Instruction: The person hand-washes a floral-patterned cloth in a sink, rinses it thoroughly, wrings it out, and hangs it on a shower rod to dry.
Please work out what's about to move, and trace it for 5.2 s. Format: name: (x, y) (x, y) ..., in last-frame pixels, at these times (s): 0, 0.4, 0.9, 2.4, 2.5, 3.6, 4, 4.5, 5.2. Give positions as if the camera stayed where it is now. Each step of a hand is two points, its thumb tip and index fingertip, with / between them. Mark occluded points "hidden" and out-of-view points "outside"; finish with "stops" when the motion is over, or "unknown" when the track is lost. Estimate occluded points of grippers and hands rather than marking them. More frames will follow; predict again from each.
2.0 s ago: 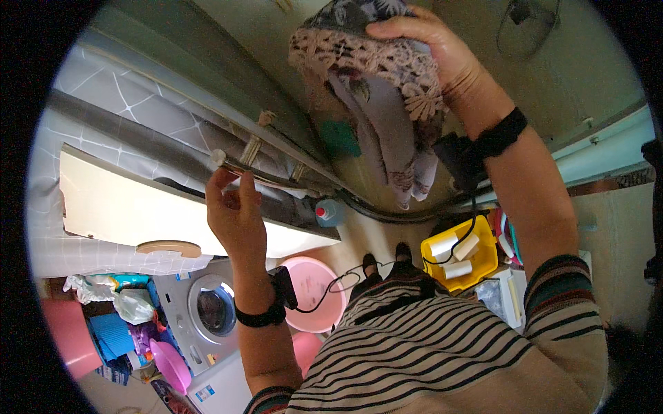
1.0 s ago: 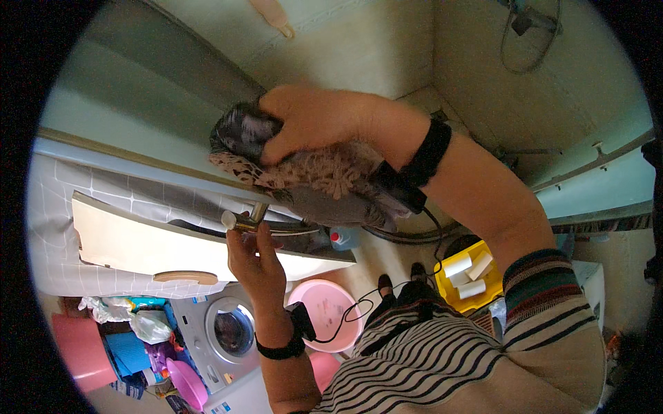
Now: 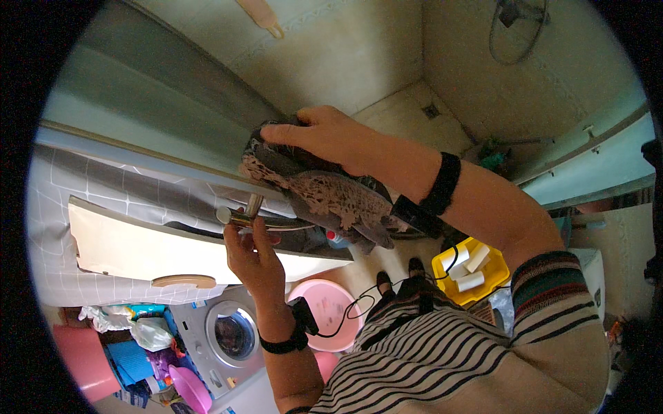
floral cloth with lace trim: (321, 189) (314, 182) (321, 178) (328, 175) (328, 175) (397, 171) (398, 178) (409, 169) (403, 160)
left hand: (256, 220)/(251, 221) (256, 221)/(248, 214) (256, 217)/(250, 214) (282, 298)/(273, 289) (283, 300)/(274, 292) (285, 349)/(280, 345) (296, 359)/(291, 355) stops
right hand: (266, 146)/(282, 149) (248, 152)/(266, 130) (261, 179)/(283, 159) (342, 109)/(345, 114) (357, 112)/(360, 115) (398, 239)/(399, 221) (383, 256)/(379, 236) (389, 236)/(391, 212) (382, 223)/(387, 209)

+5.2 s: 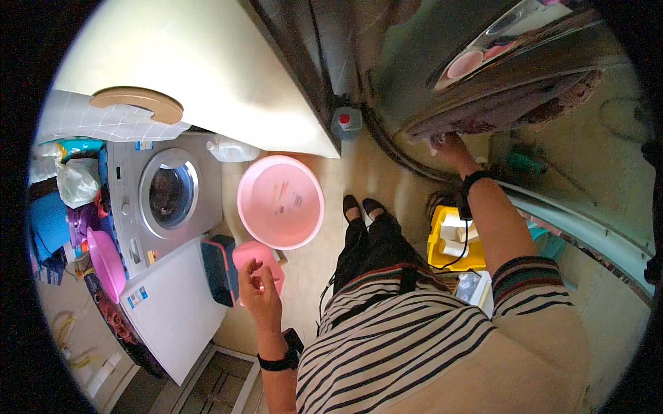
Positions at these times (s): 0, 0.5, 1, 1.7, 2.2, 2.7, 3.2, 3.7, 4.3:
left hand: (265, 267)/(254, 258) (275, 270)/(264, 260) (280, 278)/(270, 269) (283, 288)/(273, 278) (283, 289)/(274, 280) (282, 289)/(273, 281) (285, 289)/(276, 281) (291, 292)/(283, 283) (261, 320)/(257, 316)
right hand: (427, 142)/(435, 132) (426, 142)/(431, 136) (436, 153)/(440, 141) (438, 159)/(441, 143) (438, 162)/(439, 145) (434, 165)/(438, 148) (428, 173)/(430, 156) (424, 211)/(425, 204) (429, 227)/(429, 223)

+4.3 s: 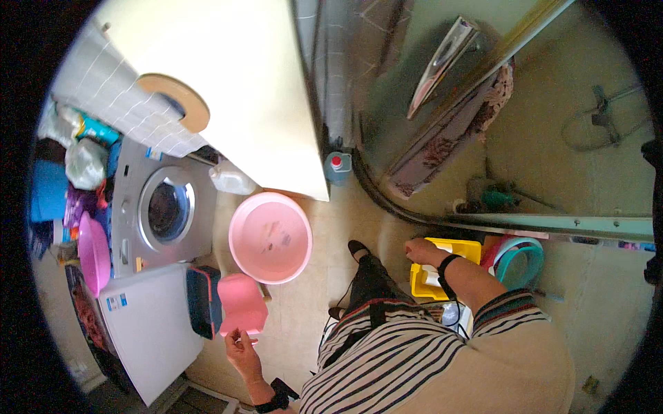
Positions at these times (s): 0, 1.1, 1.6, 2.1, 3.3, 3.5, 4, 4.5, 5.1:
left hand: (243, 332)/(240, 329) outside outside outside outside outside outside outside outside
right hand: (409, 255)/(409, 252) (211, 331)/(218, 329) (219, 343)/(218, 340) (241, 395)/(240, 392) outside outside outside outside outside

